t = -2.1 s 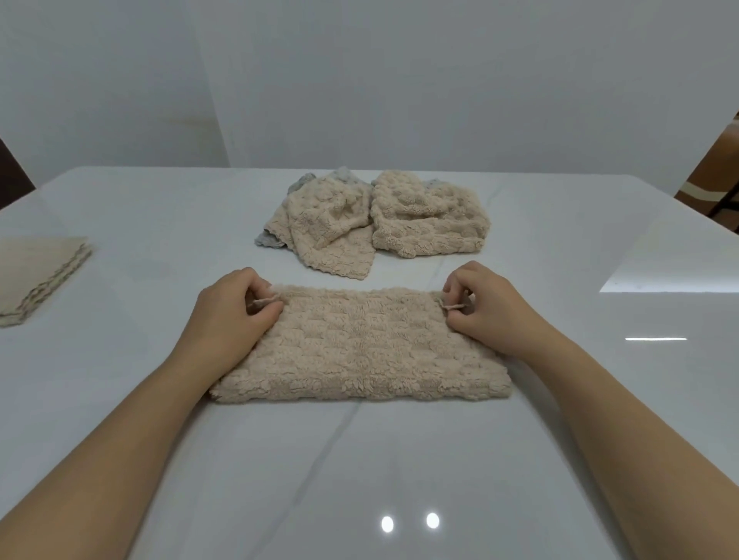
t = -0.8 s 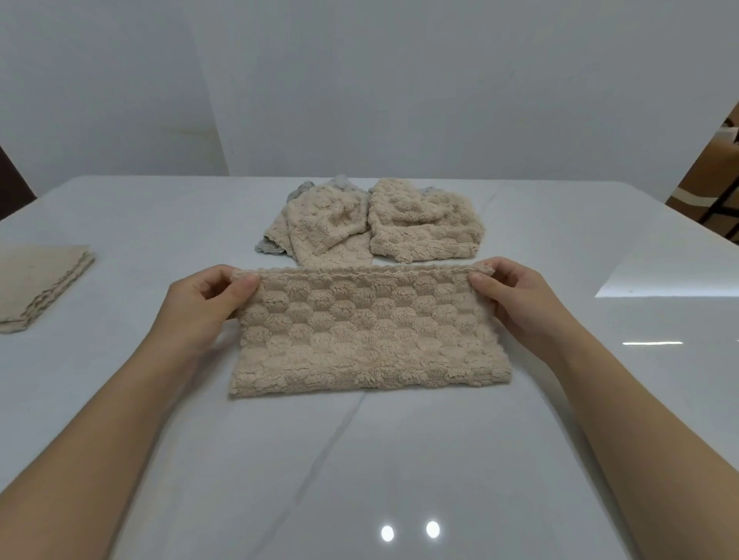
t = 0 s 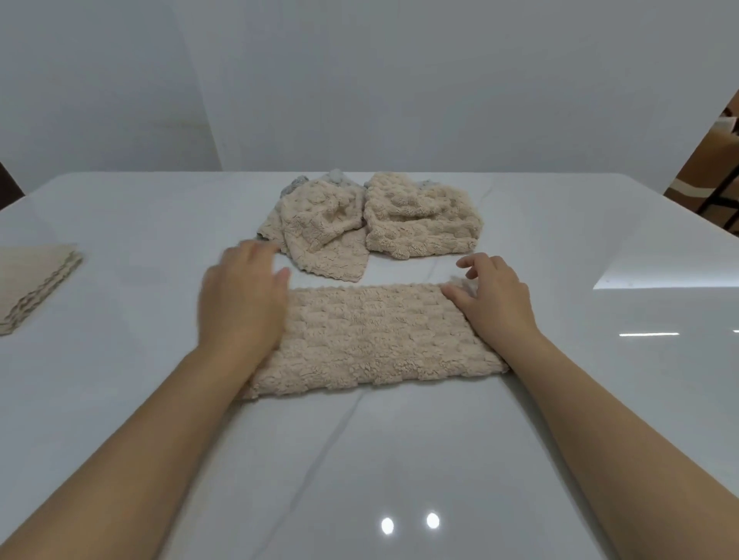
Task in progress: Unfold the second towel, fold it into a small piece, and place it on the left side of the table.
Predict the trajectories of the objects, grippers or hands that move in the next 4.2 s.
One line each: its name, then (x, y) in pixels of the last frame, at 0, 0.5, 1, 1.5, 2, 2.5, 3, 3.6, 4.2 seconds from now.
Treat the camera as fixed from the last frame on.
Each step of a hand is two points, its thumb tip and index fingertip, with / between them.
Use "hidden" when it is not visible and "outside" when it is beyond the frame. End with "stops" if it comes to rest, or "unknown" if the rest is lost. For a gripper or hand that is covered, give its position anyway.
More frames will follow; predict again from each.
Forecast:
beige textured towel: (369, 336) (367, 336) (367, 336) (356, 338) (366, 395) (361, 407) (361, 407) (327, 398) (406, 388)
left hand: (284, 263)/(272, 244) (315, 314)/(298, 276) (302, 311)/(294, 276) (298, 314)/(294, 275) (315, 347)/(302, 294) (342, 362)/(331, 311) (254, 369)/(218, 322) (235, 354)/(235, 361) (391, 266)/(397, 317)
right hand: (444, 281)/(459, 265) (445, 283)/(460, 264) (328, 324)/(333, 282) (386, 313)/(395, 277) (406, 348)/(408, 300) (418, 355)/(420, 308) (358, 356)/(362, 302) (331, 361)/(337, 313) (426, 275)/(378, 312)

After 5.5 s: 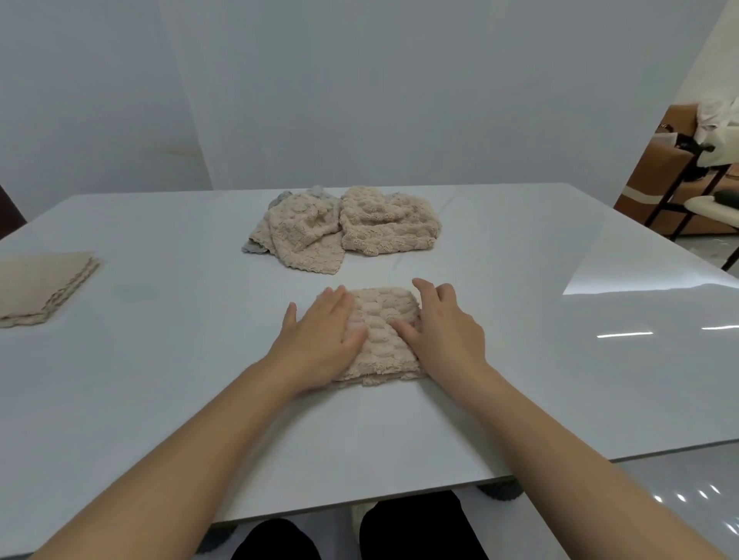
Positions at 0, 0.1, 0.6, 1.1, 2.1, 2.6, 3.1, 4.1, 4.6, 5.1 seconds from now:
beige textured towel: (375, 335) (369, 336) (373, 350) (362, 342) (352, 330) (350, 329) (348, 329) (350, 331) (343, 332) (342, 341)
left hand: (359, 321)/(348, 285) (341, 302)/(331, 275) (340, 339)/(337, 321) (333, 338)/(310, 347) (337, 313)/(328, 282) (338, 315)/(328, 283) (341, 315)/(331, 285) (333, 310)/(324, 273) (313, 359)/(303, 279) (333, 325)/(322, 289)
right hand: (394, 313)/(418, 277) (388, 312)/(406, 276) (366, 310)/(375, 286) (346, 302)/(348, 281) (388, 284)/(371, 256) (379, 327)/(389, 343) (375, 341)/(382, 345) (351, 303)/(354, 271) (371, 279)/(376, 300) (349, 321)/(353, 287)

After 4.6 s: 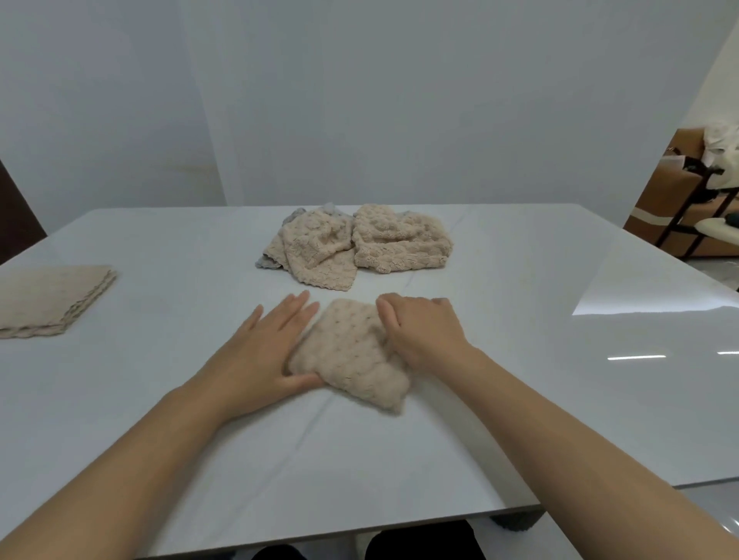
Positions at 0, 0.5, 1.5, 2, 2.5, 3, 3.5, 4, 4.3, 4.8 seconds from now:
beige textured towel: (358, 350) (356, 359) (347, 346) (338, 358) (338, 358) (338, 358) (342, 358) (361, 367) (363, 373) (361, 374)
left hand: (327, 377)/(318, 296) (346, 343)/(336, 306) (326, 324)/(322, 326) (325, 340)/(320, 304) (326, 344)/(317, 307) (323, 341)/(316, 302) (300, 326)/(297, 305) (315, 348)/(311, 328) (319, 364)/(308, 355) (331, 367)/(314, 362)
right hand: (385, 297)/(389, 318) (362, 338)/(366, 305) (366, 325)/(386, 279) (345, 340)/(348, 307) (345, 343)/(348, 308) (350, 341)/(356, 307) (349, 344)/(348, 306) (363, 332)/(369, 302) (351, 327)/(355, 302) (350, 332)/(353, 306)

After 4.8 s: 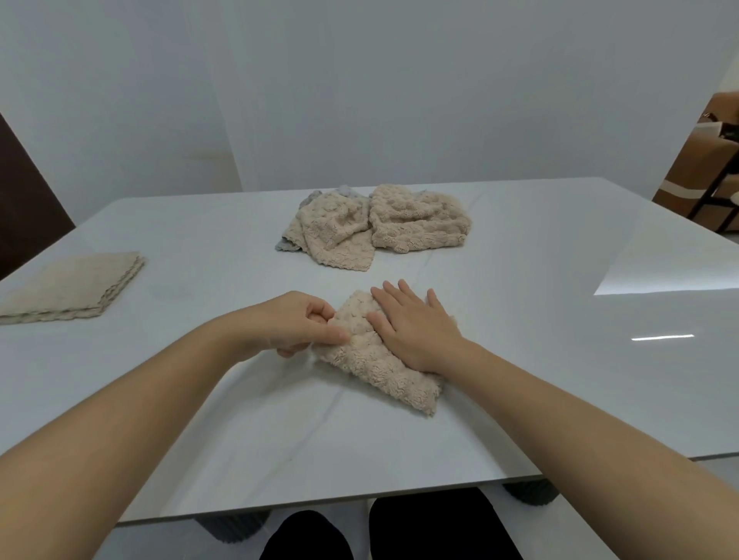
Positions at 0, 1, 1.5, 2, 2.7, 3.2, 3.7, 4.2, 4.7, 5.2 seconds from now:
beige textured towel: (383, 350) (360, 350) (378, 345) (377, 346) (375, 349) (377, 351) (369, 352) (363, 351) (367, 356) (345, 338)
left hand: (354, 343)/(337, 338) (324, 358)/(304, 361) (366, 320)/(355, 287) (361, 320)/(351, 288) (364, 321)/(355, 290) (360, 312)/(349, 277) (358, 336)/(345, 297) (345, 335)/(343, 296) (360, 318)/(368, 281) (367, 309)/(362, 299)
right hand: (372, 310)/(373, 285) (347, 306)/(340, 287) (436, 290)/(424, 281) (398, 351)/(409, 360) (385, 361)/(384, 364) (427, 300)/(421, 299) (376, 339)/(381, 300) (377, 333)/(390, 297) (393, 324)/(418, 317) (380, 294)/(379, 287)

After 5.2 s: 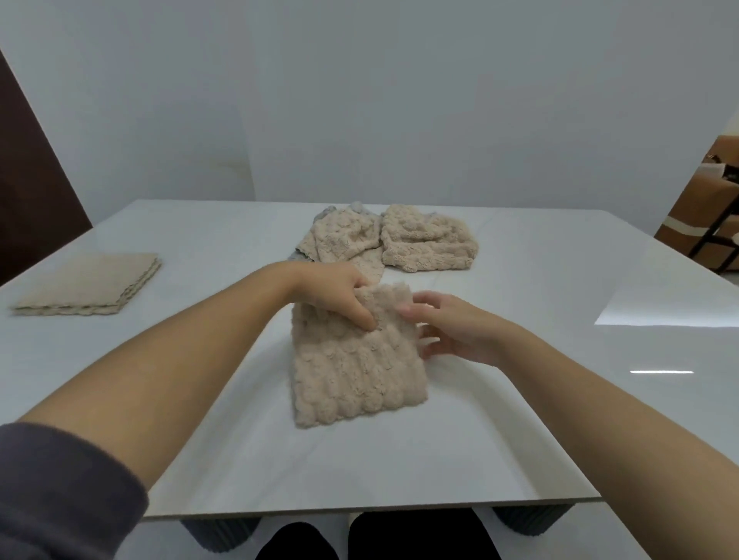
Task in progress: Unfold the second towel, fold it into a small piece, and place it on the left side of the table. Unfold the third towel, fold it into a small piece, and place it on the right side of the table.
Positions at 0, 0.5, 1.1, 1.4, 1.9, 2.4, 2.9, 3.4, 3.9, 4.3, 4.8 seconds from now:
beige textured towel: (357, 352) (247, 263) (246, 203) (249, 215) stops
beige textured towel: (344, 237) (344, 237) (344, 237) (344, 237) (344, 237) (350, 255) (348, 244) (360, 244) (393, 264) (391, 294) (387, 382)
left hand: (378, 326)/(374, 315) (238, 234)/(239, 243) (224, 190)/(207, 179) (241, 215)/(240, 200) (243, 216)/(244, 203) (312, 212)/(315, 203) (343, 195)/(336, 205) (377, 202)/(357, 210) (315, 185)/(321, 188) (308, 194)/(292, 213) (310, 266)/(305, 276)
right hand: (391, 312)/(390, 305) (281, 256)/(280, 261) (274, 207)/(277, 206) (254, 219)/(261, 203) (255, 220)/(264, 205) (349, 205)/(350, 196) (350, 255)/(353, 227) (398, 187)/(391, 201) (443, 203)/(444, 205) (485, 177)/(507, 211) (448, 263)/(469, 284)

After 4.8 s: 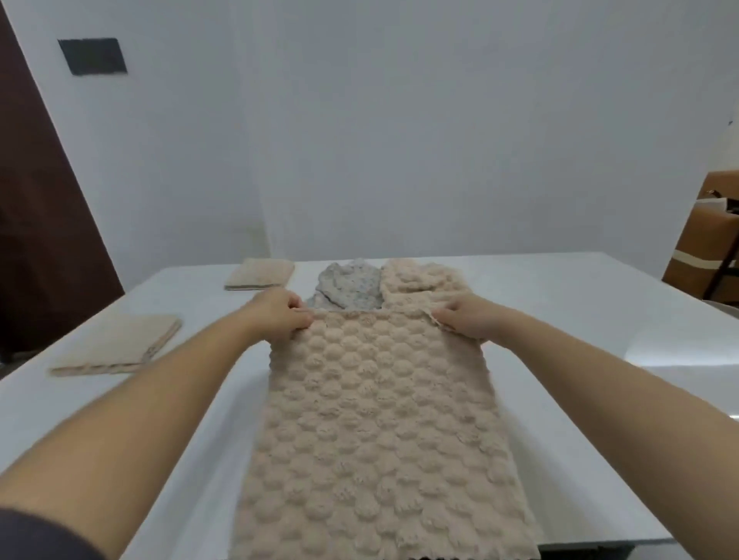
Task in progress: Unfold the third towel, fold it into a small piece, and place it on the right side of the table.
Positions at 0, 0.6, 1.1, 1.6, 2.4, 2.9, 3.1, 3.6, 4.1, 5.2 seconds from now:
beige textured towel: (381, 427) (374, 410) (374, 410) (374, 410) (374, 410) (374, 410) (374, 410) (372, 393) (369, 385) (369, 372)
left hand: (309, 319)/(304, 329) (361, 351)/(358, 329) (342, 341)/(332, 313) (328, 391)/(317, 356) (341, 388)/(326, 351) (336, 444)/(321, 388) (323, 479)/(322, 405) (305, 439)/(320, 428) (282, 368)/(282, 386) (302, 338)/(303, 332)
right hand: (435, 311)/(454, 329) (378, 357)/(384, 336) (390, 345)/(394, 325) (394, 342)/(397, 322) (425, 391)/(430, 358) (420, 432)/(422, 387) (445, 441)/(443, 397) (425, 438)/(405, 413) (459, 359)/(469, 378) (427, 328)/(425, 323)

